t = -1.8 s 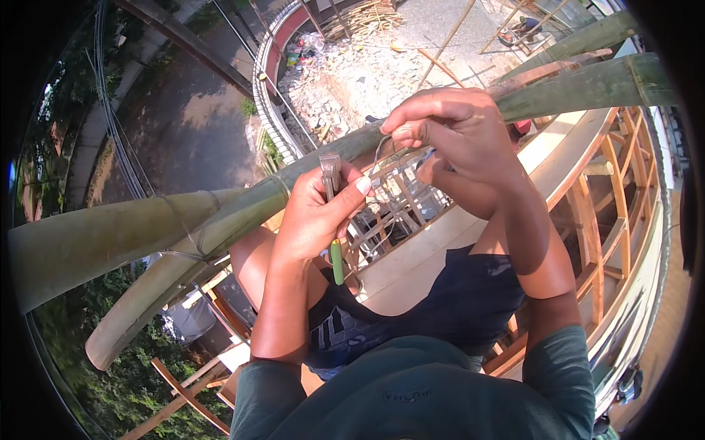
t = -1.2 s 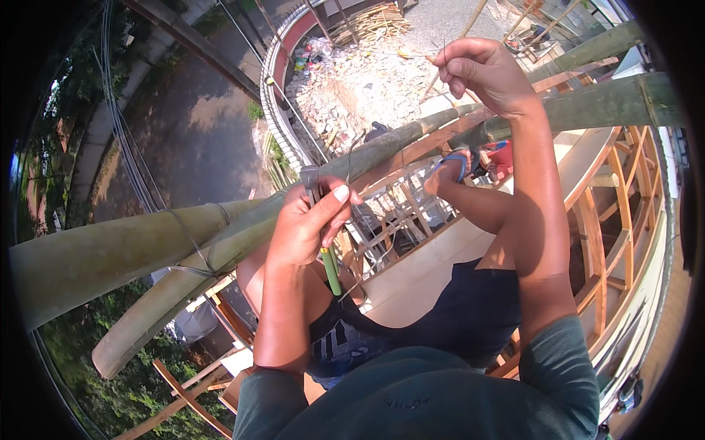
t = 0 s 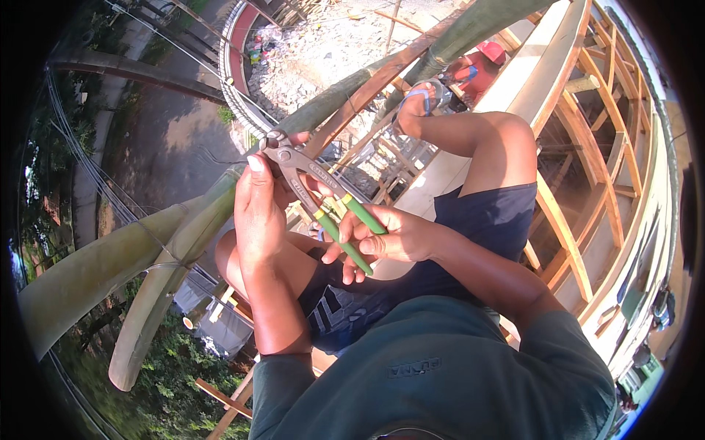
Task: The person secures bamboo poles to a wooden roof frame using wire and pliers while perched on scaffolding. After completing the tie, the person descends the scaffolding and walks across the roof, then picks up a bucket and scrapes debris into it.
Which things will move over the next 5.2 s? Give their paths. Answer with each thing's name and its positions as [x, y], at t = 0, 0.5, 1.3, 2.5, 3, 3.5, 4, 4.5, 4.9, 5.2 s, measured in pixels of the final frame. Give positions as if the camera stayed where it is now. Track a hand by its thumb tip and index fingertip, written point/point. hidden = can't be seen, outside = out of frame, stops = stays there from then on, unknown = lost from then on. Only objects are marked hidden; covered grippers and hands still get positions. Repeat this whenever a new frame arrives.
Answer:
green-handled pliers: [328, 203] [414, 145] [404, 144] [391, 149] [383, 162] [383, 160] [387, 167] [375, 194] [357, 208] [367, 198]
thin metal tie wire: [229, 162] hidden hidden [309, 113] [352, 114] [350, 115] [344, 111] [337, 3] [342, 21] [301, 191]
left hand: [248, 152]/[295, 141] [267, 141]/[296, 160] [253, 148]/[290, 167] [318, 121]/[330, 147] [369, 125]/[363, 134] [354, 127]/[351, 130] [348, 114]/[350, 122] [340, 9]/[348, 15] outside [129, 209]/[218, 258]
right hand: [362, 243]/[348, 235] [421, 167]/[409, 154] [403, 155]/[402, 156] [384, 153]/[394, 171] [378, 159]/[379, 177] [378, 156]/[382, 175] [383, 170]/[386, 187] [407, 207]/[410, 209] [392, 211]/[396, 212] [393, 198]/[397, 202]

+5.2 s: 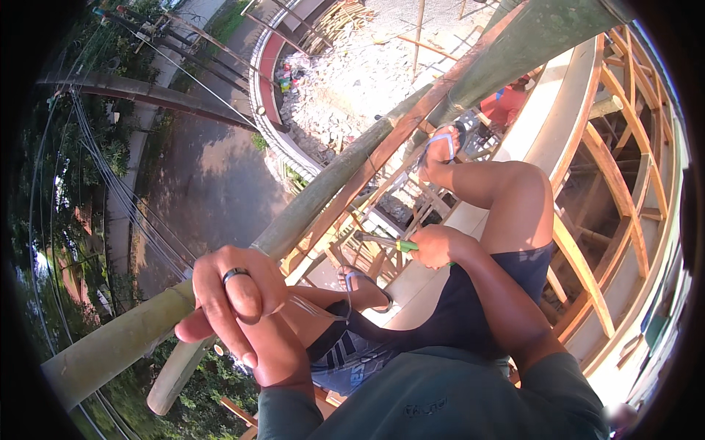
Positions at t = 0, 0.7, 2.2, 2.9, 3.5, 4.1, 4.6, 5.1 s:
green-handled pliers: [397, 244] [533, 351] [426, 380] [420, 396] stops
thin metal tie wire: [308, 307] [370, 354] [333, 318] [346, 280] [303, 265] [309, 268] [387, 232] [352, 259]
left hand: [182, 327]/[249, 352] outside [277, 352]/[304, 338] [265, 237]/[284, 258] [207, 205]/[220, 234] [207, 196]/[232, 201] [371, 232]/[378, 237] [338, 223]/[340, 223]
right hand: [416, 255]/[420, 257] [505, 401]/[486, 418] outside [365, 289]/[363, 291] [355, 302]/[338, 286] [367, 308]/[351, 310] [400, 234]/[396, 237] [373, 288]/[364, 287]

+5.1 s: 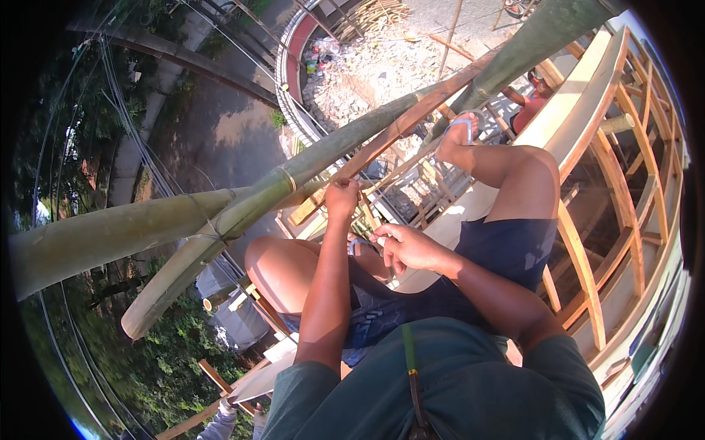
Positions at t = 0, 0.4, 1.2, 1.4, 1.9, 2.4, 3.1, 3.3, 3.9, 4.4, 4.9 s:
thin metal tie wire: [365, 214] [360, 219] [366, 112] [361, 86] [397, 134] [398, 134] [402, 132] [404, 126] [407, 126] [412, 124] [405, 128]
left hand: [356, 181]/[356, 183] [335, 180]/[333, 171] [342, 175]/[344, 171] [343, 164]/[337, 159] [393, 185]/[390, 183] [391, 151]/[382, 146] [393, 155]/[395, 155] [416, 153]/[424, 157] [418, 144]/[424, 143] [422, 139]/[428, 138] [421, 143]/[422, 142]
right hand: [384, 241]/[375, 241] [398, 236]/[381, 234] [430, 62]/[411, 57] [410, 66]/[397, 70] [398, 99]/[392, 105] [401, 106]/[390, 113] [401, 113]/[398, 119] [422, 125]/[426, 127] [425, 142]/[430, 139] [432, 141]/[436, 140] [424, 140]/[432, 140]

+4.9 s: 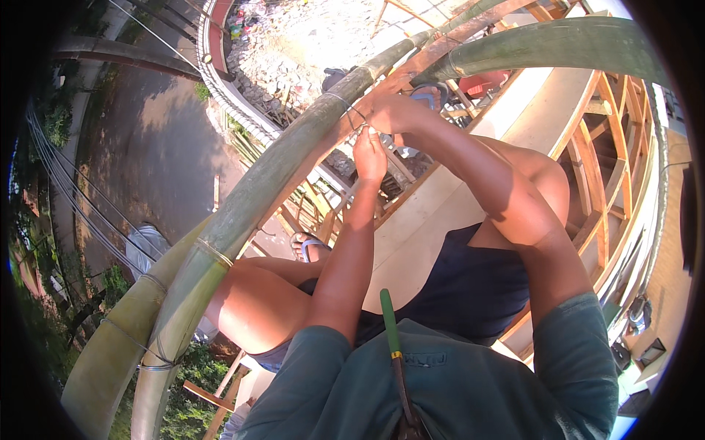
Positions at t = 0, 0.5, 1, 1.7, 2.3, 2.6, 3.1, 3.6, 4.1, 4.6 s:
left hand: [374, 129]/[375, 126] [386, 126]/[391, 121] [384, 144]/[389, 139] [370, 134]/[371, 142] [363, 139]/[364, 147] [368, 144]/[376, 156] [369, 144]/[372, 151] [366, 142]/[366, 147] [385, 132]/[395, 154] [362, 131]/[378, 128]
right hand: [381, 129]/[390, 128] [379, 128]/[386, 127] [374, 146]/[375, 147] [369, 122]/[375, 119] [362, 128]/[368, 126] [365, 127]/[373, 125] [366, 124]/[370, 124] [369, 126]/[380, 129] [385, 126]/[393, 132] [369, 137]/[377, 140]

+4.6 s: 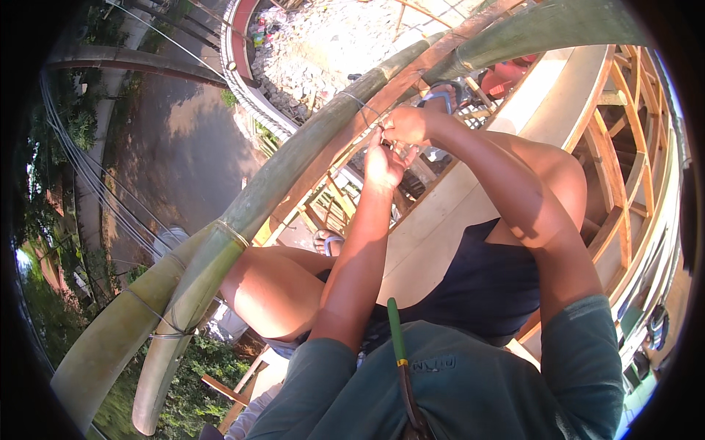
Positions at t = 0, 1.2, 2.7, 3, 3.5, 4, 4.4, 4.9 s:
left hand: [377, 129]/[392, 126] [342, 149]/[347, 148] [349, 170]/[344, 172] [347, 145]/[335, 149] [350, 149]/[348, 150] [388, 152]/[392, 164] [416, 119]/[428, 136] [406, 132]/[411, 150]
right hand: [383, 135]/[391, 138] [372, 82]/[372, 75] [384, 127]/[388, 127] [376, 133]/[382, 136] [376, 123]/[378, 135] [378, 94]/[373, 85] [388, 100]/[389, 99] [389, 116]/[390, 115]

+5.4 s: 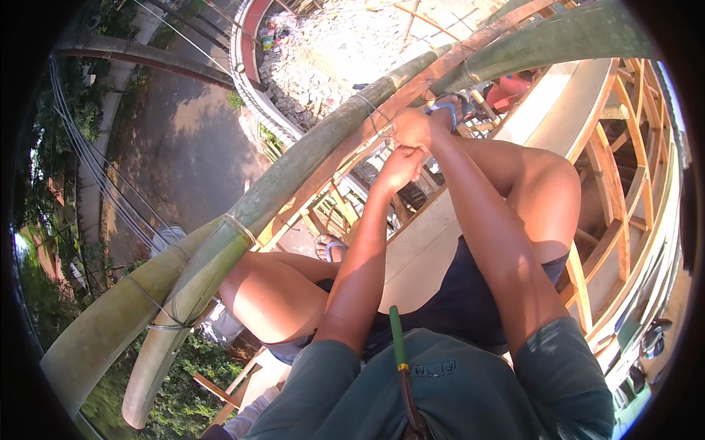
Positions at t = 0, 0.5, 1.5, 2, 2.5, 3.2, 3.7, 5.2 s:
left hand: [418, 150]/[418, 169] [376, 134]/[399, 139] [388, 142]/[395, 153] [382, 149]/[390, 161] [385, 152]/[391, 164] [404, 139]/[416, 143] [410, 147]/[411, 155] [383, 137]/[387, 134]
right hand: [395, 142]/[402, 139] [394, 139]/[397, 143] [402, 122]/[400, 118] [396, 123]/[401, 123] [393, 121]/[398, 119] [402, 141]/[397, 142] [413, 124]/[411, 128] [394, 129]/[398, 130]

